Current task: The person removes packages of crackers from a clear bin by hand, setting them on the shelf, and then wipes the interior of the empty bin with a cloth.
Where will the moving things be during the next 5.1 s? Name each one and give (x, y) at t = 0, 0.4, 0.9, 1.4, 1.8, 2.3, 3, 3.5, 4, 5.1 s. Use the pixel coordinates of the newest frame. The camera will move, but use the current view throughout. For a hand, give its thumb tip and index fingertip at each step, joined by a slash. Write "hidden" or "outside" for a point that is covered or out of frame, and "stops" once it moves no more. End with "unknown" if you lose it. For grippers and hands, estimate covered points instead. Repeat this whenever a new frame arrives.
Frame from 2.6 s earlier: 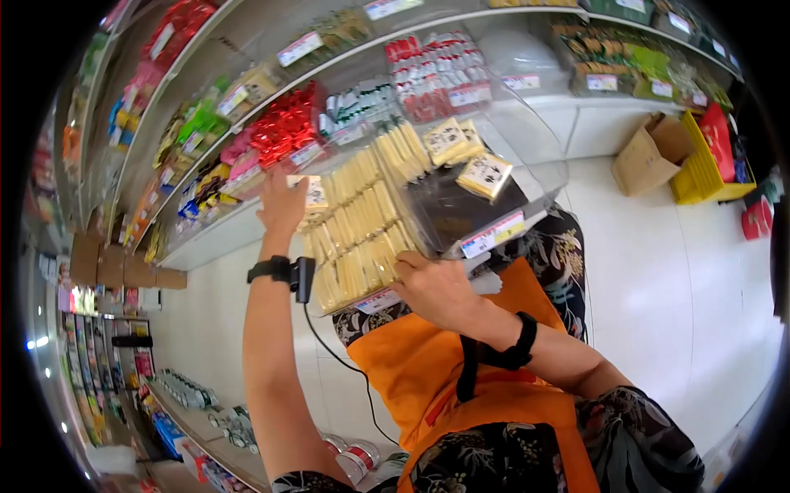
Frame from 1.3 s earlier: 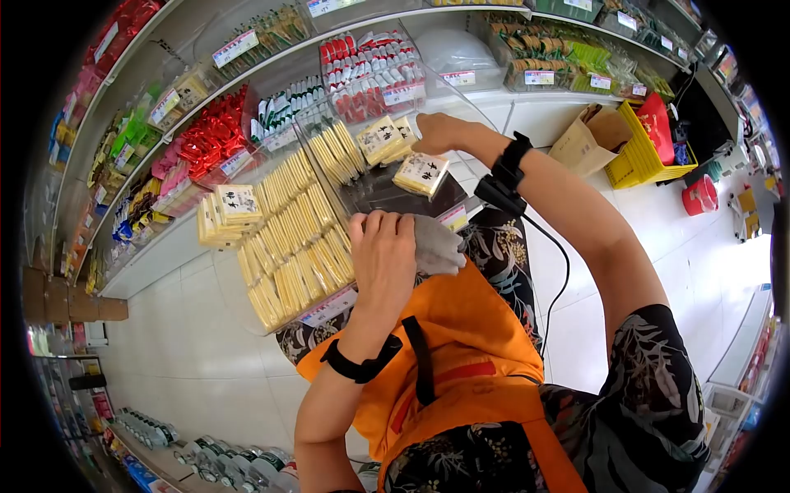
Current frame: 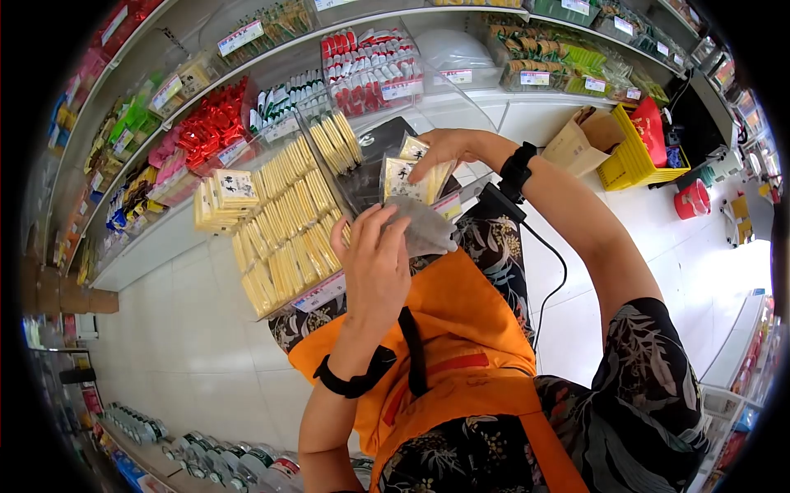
bunch of yellow cracker packets: (413, 174) (409, 141) (389, 203) (381, 203) (366, 222) (351, 226) (365, 244) (320, 229) (346, 245) (253, 162)
left hand: (398, 236)/(405, 221) (375, 218)/(340, 185) (344, 253)/(332, 214) (336, 240)/(339, 207) (343, 245)/(344, 212) (273, 265)/(296, 227) (301, 260)/(314, 221) (290, 250)/(306, 210) (365, 287)/(300, 197) (269, 160)/(239, 135)
right hand: (414, 181)/(410, 166) (421, 162)/(411, 118) (433, 149)/(408, 141) (420, 151)/(410, 157) (389, 192)/(382, 180) (416, 175)/(408, 138) (390, 175)/(386, 164) (367, 221)/(359, 172) (376, 266)/(333, 203) (350, 274)/(335, 260)

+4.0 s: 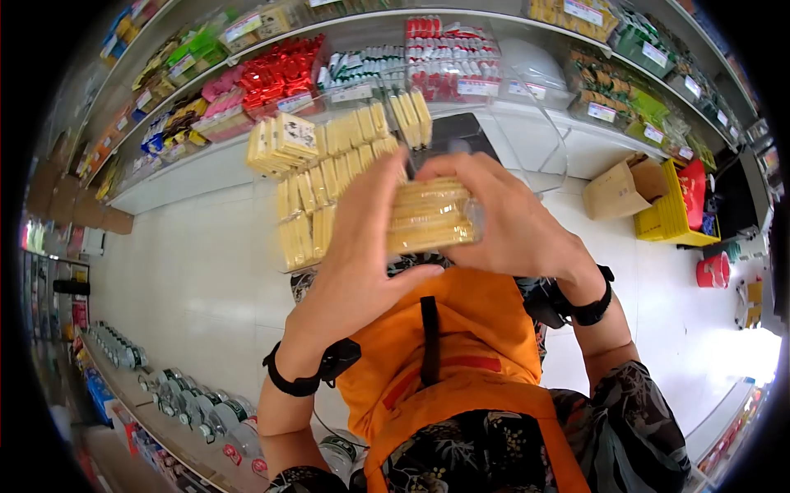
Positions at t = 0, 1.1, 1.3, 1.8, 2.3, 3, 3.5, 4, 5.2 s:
bunch of yellow cracker packets: (427, 216) (325, 113) (316, 114) (318, 116) (328, 118) stops
bunch of yellow cracker packets: (411, 118) (411, 118) (411, 118) (411, 118) (411, 119) (428, 125) (461, 171) (442, 190) (415, 209)
left hand: (430, 262)/(396, 155) (342, 117)/(318, 84) (339, 138)/(354, 111) (330, 144)/(348, 125) (406, 203)/(397, 179) (419, 232)/(411, 209) (441, 214)/(421, 138) (437, 229)/(387, 178) (379, 240)/(376, 195)
right hand: (447, 245)/(428, 170) (403, 248)/(392, 231) (402, 247)/(393, 231) (403, 249)/(394, 236) (414, 119)/(428, 91) (430, 129)/(438, 92) (487, 188)/(457, 107) (481, 189)/(463, 135) (492, 143)/(491, 147)

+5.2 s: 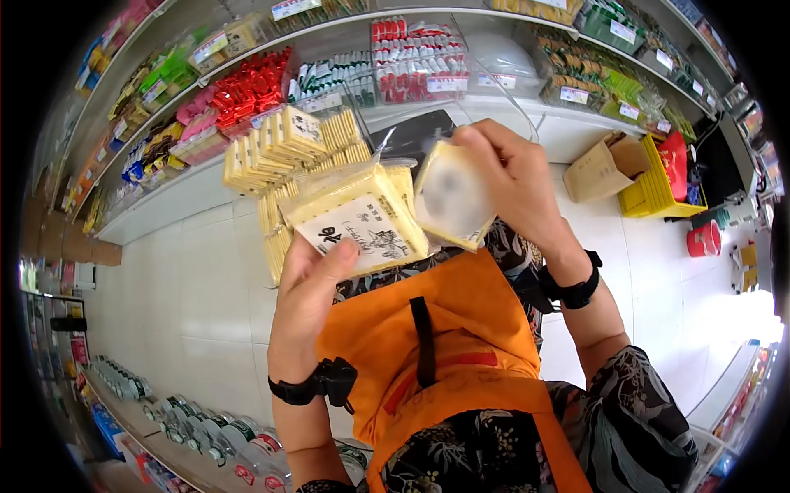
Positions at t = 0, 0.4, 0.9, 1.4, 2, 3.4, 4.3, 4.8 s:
bunch of yellow cracker packets: (385, 212) (394, 242) (311, 113) (333, 112) (332, 118) (340, 114) stops
clear plastic bin: (442, 145) (442, 145) (442, 145) (442, 145) (442, 145) (474, 199) (492, 197) (503, 199)
grey cloth: hidden hidden (433, 226) (435, 223) (434, 227) (543, 192) (435, 170) (511, 151)
left hand: (354, 247)/(349, 202) (365, 249)/(349, 210) (311, 104)/(270, 87) (341, 141)/(349, 104) (320, 144)/(328, 90) (443, 223)/(412, 181) (460, 230)/(435, 181) (461, 237)/(440, 188)
right hand: (458, 137)/(458, 141) (447, 166)/(428, 176) (431, 225)/(426, 198) (433, 224)/(429, 198) (435, 229)/(433, 205) (550, 162)/(542, 144) (446, 193)/(425, 178) (515, 176)/(506, 152)

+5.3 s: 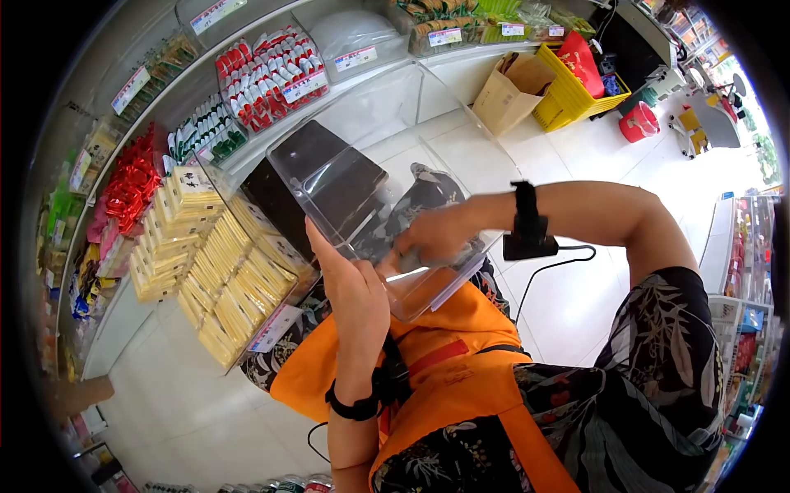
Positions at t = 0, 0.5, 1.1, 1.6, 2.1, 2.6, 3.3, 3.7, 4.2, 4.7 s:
clear plastic bin: (393, 191) (389, 190) (390, 199) (388, 202) (397, 204) (394, 202) (400, 198) (399, 202) (405, 204) (401, 208)
grey cloth: (417, 256) (385, 145) (339, 201) (401, 292) (453, 221) (393, 216) (338, 181) (385, 153) (369, 188) (447, 207)
left hand: (352, 261)/(310, 219) (352, 259)/(311, 218) (350, 259)/(311, 216) (352, 258)/(316, 214) (348, 264)/(315, 222) (346, 259)/(311, 216) (353, 265)/(312, 221) (355, 266)/(311, 226) (365, 272)/(317, 234) (366, 276)/(316, 235)
right hand: (421, 249)/(398, 237) (394, 161)/(383, 136) (342, 191)/(322, 176) (411, 306)/(396, 303) (455, 224)/(448, 227) (425, 241)/(399, 244) (356, 183)/(336, 189) (398, 193)/(379, 172) (370, 192)/(346, 179) (446, 220)/(432, 198)

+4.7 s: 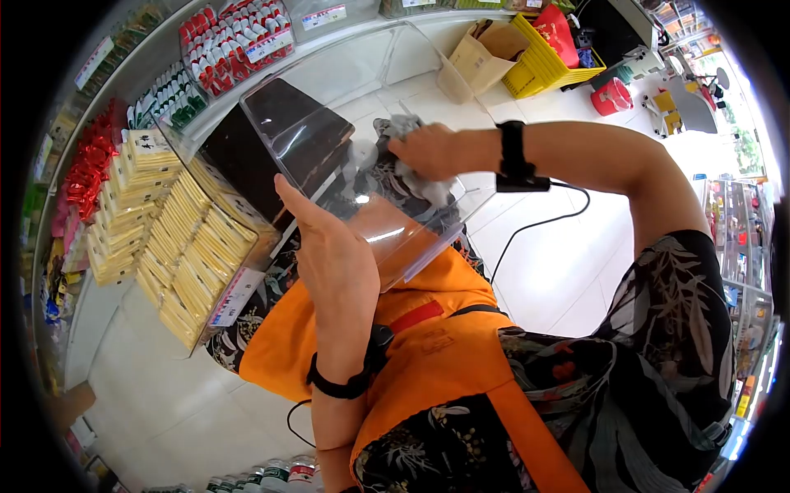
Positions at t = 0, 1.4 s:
grey cloth: (417, 160) (359, 89)
right hand: (417, 174)/(402, 151) (354, 115)/(356, 93)

